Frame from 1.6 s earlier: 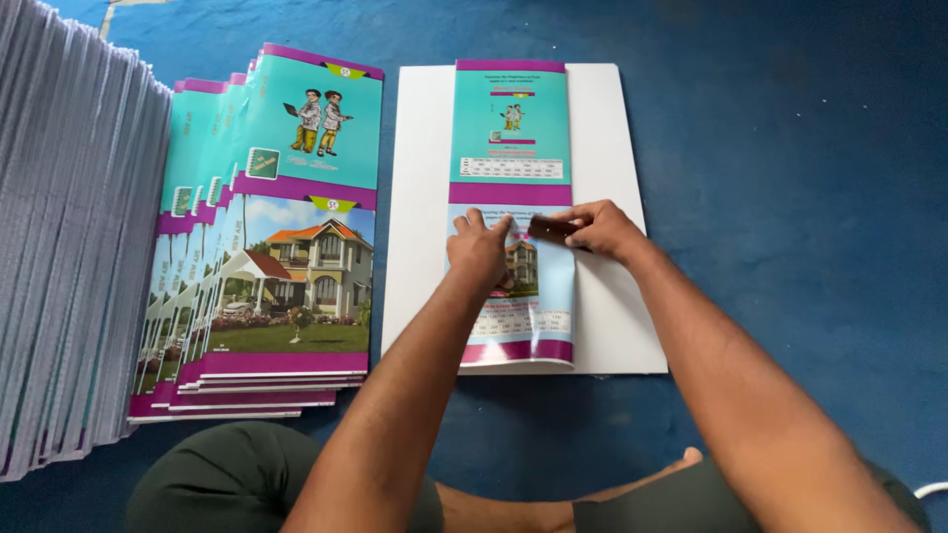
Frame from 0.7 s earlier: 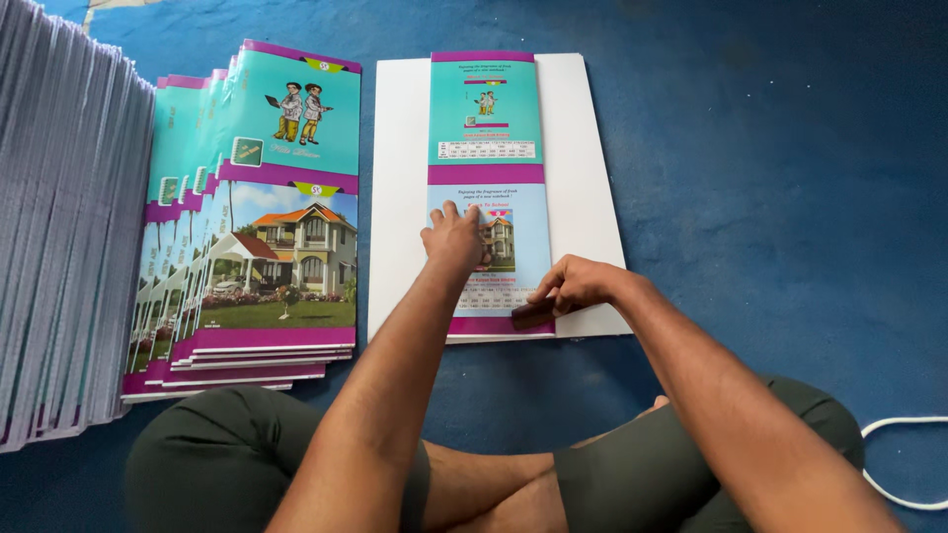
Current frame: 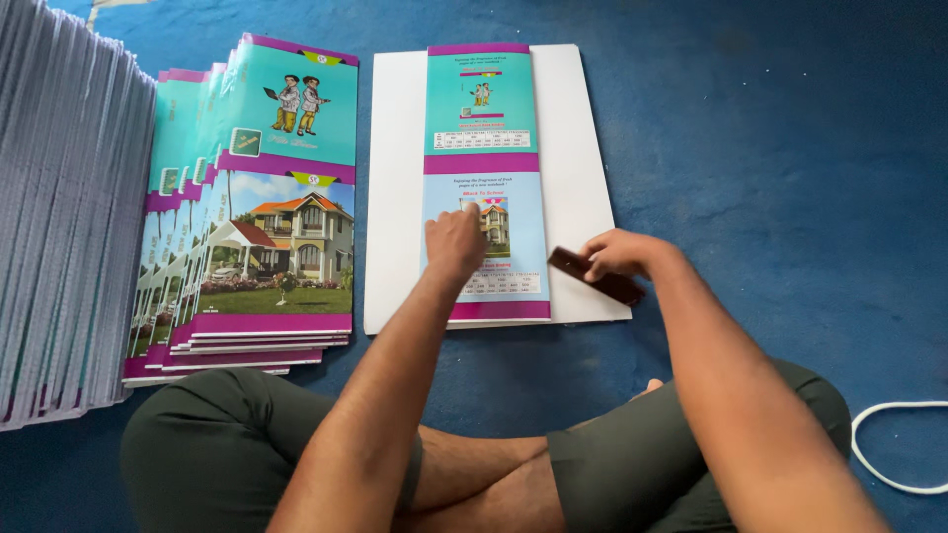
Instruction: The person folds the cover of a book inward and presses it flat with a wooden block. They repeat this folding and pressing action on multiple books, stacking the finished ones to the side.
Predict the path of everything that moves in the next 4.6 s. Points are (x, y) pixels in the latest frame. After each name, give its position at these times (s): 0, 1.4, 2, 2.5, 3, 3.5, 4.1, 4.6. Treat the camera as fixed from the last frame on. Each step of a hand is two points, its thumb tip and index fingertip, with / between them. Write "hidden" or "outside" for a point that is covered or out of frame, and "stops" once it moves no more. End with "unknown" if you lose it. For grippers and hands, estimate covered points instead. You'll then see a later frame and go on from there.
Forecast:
dark wooden block: (595, 275) (646, 286) stops
teal and purple book cover with white inside: (484, 181) (461, 174) (436, 107) (363, 142) (303, 170) (288, 183) stops
teal and purple book cover with white inside: (563, 185) (563, 185) (563, 185) (563, 185) (563, 185) (563, 185) (563, 185) (488, 186)
left hand: (475, 234)/(476, 221) (516, 250)/(508, 226) (435, 213)/(435, 206) (328, 191)/(336, 175) (242, 218)/(251, 192) (226, 239)/(227, 215) (262, 234)/(237, 204) (353, 236)/(344, 215)
right hand: (587, 282)/(573, 263) (603, 242)/(618, 233) (595, 243)/(616, 232) (597, 245)/(619, 232) (594, 247)/(612, 242) (610, 222)/(619, 237) (579, 246)/(615, 240) (579, 246)/(624, 230)

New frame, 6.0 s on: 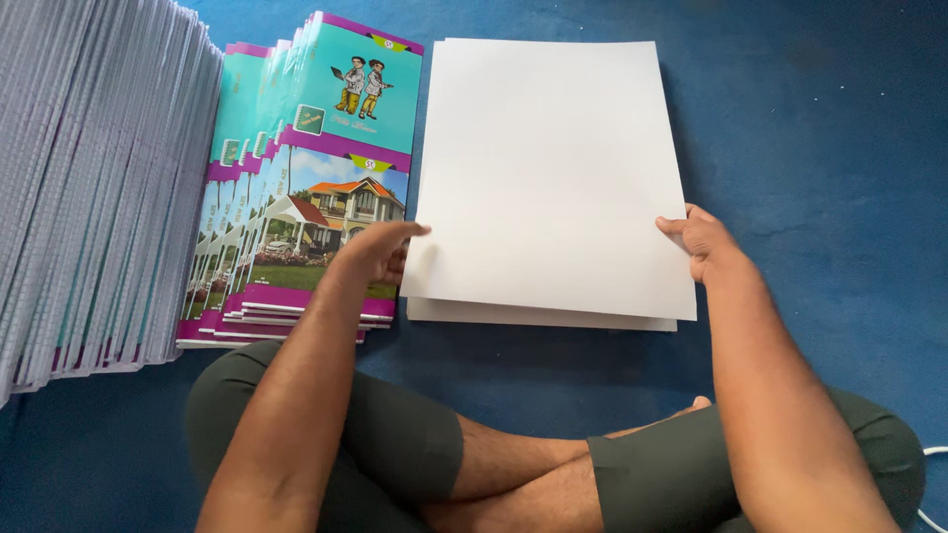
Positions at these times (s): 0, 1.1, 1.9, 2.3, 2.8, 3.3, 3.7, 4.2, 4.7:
left hand: (429, 233)/(422, 245) (435, 263)/(427, 270) (431, 259)/(429, 264) (424, 245)/(430, 254) (400, 260)/(449, 238) (514, 285)/(522, 283) (516, 293)/(542, 291) (464, 278)/(461, 290) (420, 247)/(408, 233)
right hand: (655, 218)/(657, 210) (638, 267)/(664, 272) (640, 271)/(669, 267) (645, 263)/(659, 271) (645, 266)/(657, 279) (641, 266)/(650, 279) (635, 266)/(649, 276) (652, 264)/(664, 270) (671, 250)/(670, 256)

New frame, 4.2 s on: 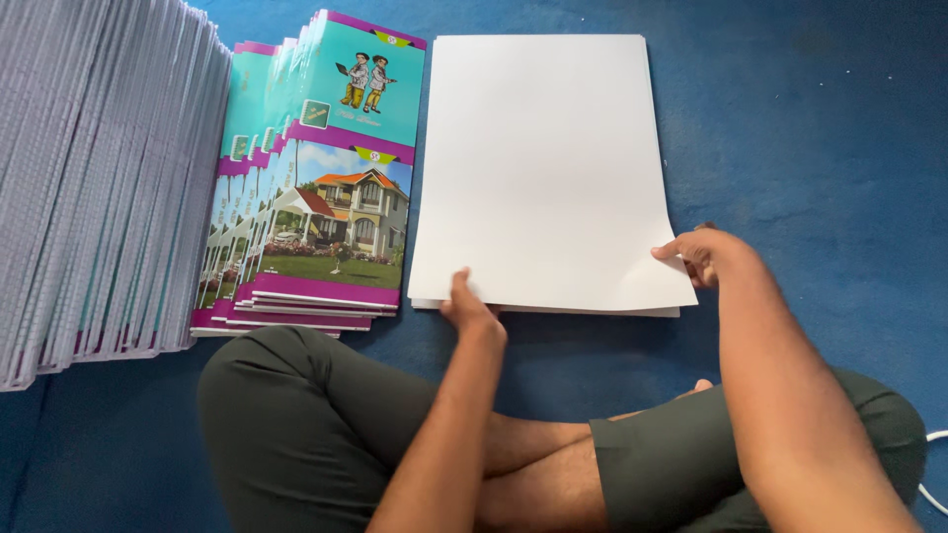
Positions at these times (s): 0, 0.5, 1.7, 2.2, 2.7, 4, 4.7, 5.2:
teal and purple book cover with white inside: (542, 170) (551, 172) (551, 172) (576, 171) (541, 158) (538, 157) stops
left hand: (466, 267)/(463, 280) (423, 238)/(411, 224) (476, 243)/(470, 229) (471, 239)/(472, 221) (496, 196)/(495, 212) (480, 214)/(460, 200) (472, 212)/(462, 201) (472, 212)/(466, 201)
right hand: (652, 252)/(665, 259) (671, 238)/(671, 245) (644, 166)/(656, 148) (581, 187)/(570, 159) (524, 199)/(512, 179) (521, 186)/(550, 133) (514, 190)/(544, 139) unknown

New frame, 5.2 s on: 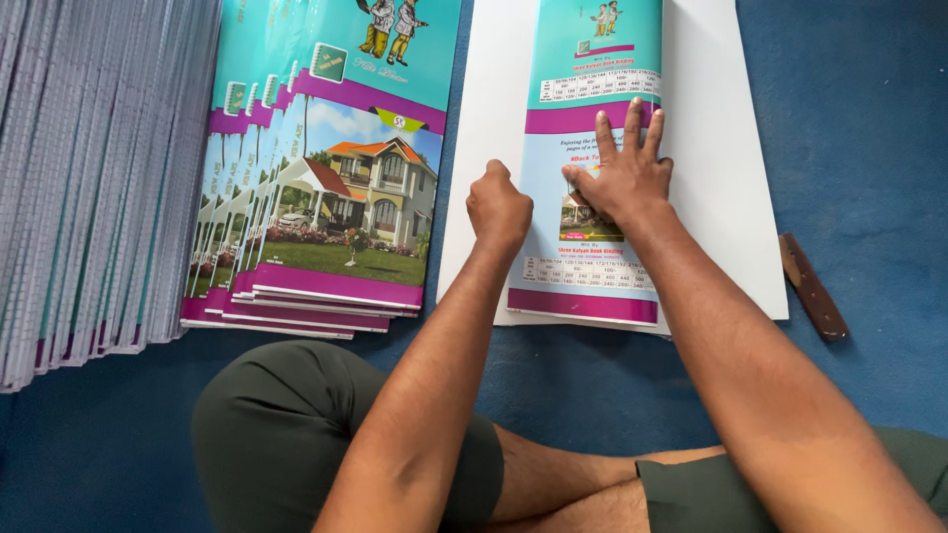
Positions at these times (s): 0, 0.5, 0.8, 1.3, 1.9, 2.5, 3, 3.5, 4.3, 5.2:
dark wooden block: (813, 289) (813, 289) (813, 289) (813, 289) (813, 289) (811, 280) (814, 291) (822, 208) (669, 184) (669, 77)
left hand: (513, 195)/(505, 181) (548, 196)/(547, 178) (567, 224)/(553, 181) (562, 225)/(560, 149) (565, 219)/(561, 148) (570, 207)/(584, 150) (571, 213)/(586, 155) (557, 215)/(577, 161) (553, 202)/(572, 164) (565, 193)/(572, 168)

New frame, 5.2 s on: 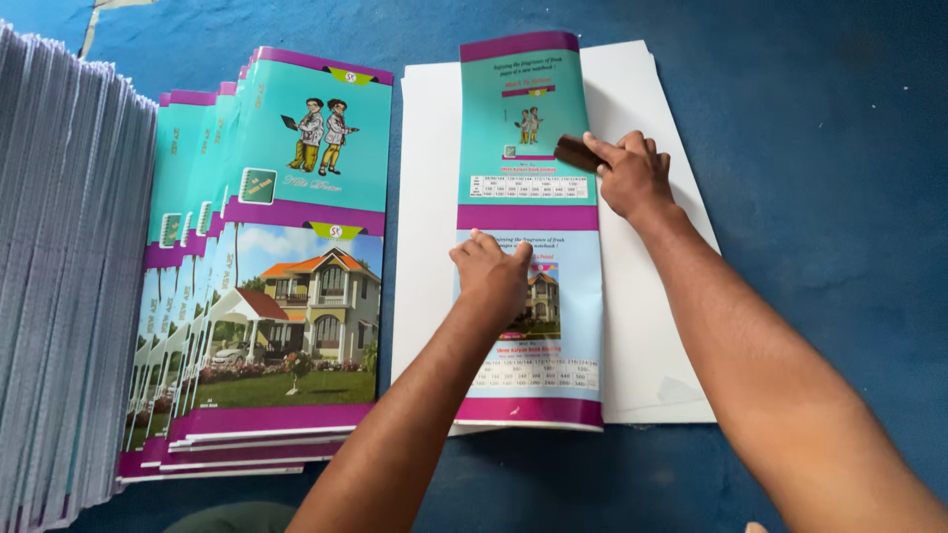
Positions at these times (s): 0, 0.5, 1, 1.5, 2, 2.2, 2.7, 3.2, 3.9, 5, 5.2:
dark wooden block: (595, 160) (593, 108) (595, 71) (594, 84) (592, 148) (593, 175) (607, 265) (608, 359) (631, 459) (839, 384) (844, 393)
left hand: (513, 279)/(519, 251) (513, 278)/(519, 246) (513, 284)/(519, 246) (508, 289)/(520, 246) (503, 285)/(523, 242) (507, 300)/(520, 243) (513, 303)/(506, 239) (509, 303)/(506, 242) (511, 293)/(506, 265) (607, 351)/(578, 285) (590, 341)/(579, 282)
right hand: (602, 167)/(584, 141) (597, 123)/(594, 89) (602, 90)/(607, 52) (598, 100)/(594, 65) (595, 161)/(580, 126) (595, 184)/(576, 148) (600, 256)/(575, 221) (611, 331)/(573, 311) (629, 403)/(585, 390) (786, 312)/(815, 313) (759, 296)/(774, 285)

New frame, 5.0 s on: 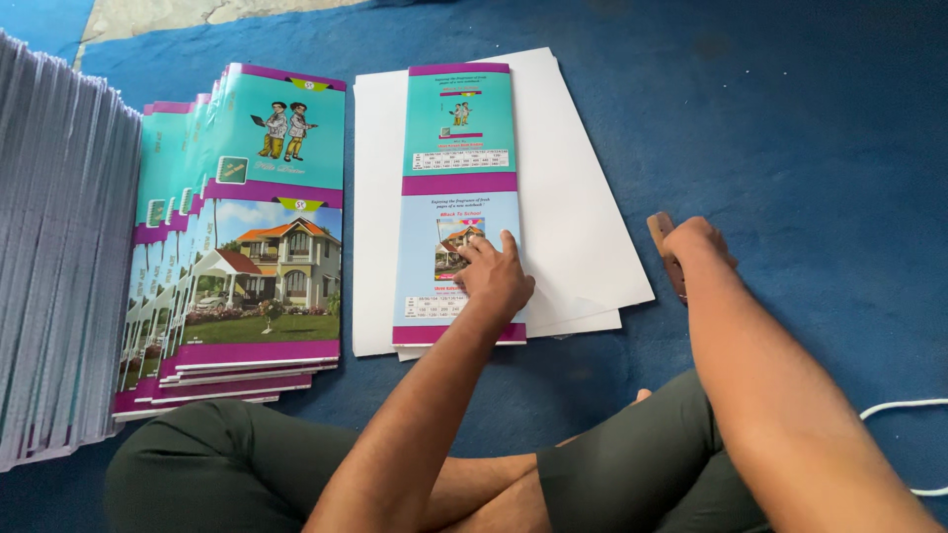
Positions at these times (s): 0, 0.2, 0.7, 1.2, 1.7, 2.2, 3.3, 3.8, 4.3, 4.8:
teal and purple book cover with white inside: (459, 197) (451, 194) (440, 184) (406, 116) (317, 169) (271, 199) stops
teal and purple book cover with white inside: (521, 192) (521, 192) (521, 192) (521, 192) (521, 192) (521, 192) (481, 190) (482, 188) (494, 193) (489, 196)
left hand: (527, 279)/(502, 230) (514, 273)/(502, 228) (483, 249)/(478, 234) (404, 219)/(405, 208) (289, 206)/(288, 195) (207, 244)/(214, 216) (361, 255)/(362, 268) (366, 264)/(357, 246) (385, 271)/(379, 244) (402, 272)/(398, 246)
right hand: (666, 240)/(689, 239) (643, 227)/(657, 220) (590, 244)/(630, 231) (594, 241)/(627, 239) (597, 244)/(620, 239) (600, 244)/(620, 250) (593, 232)/(606, 237) (594, 230)/(599, 220) (599, 198)/(607, 186) (518, 209)/(544, 192)

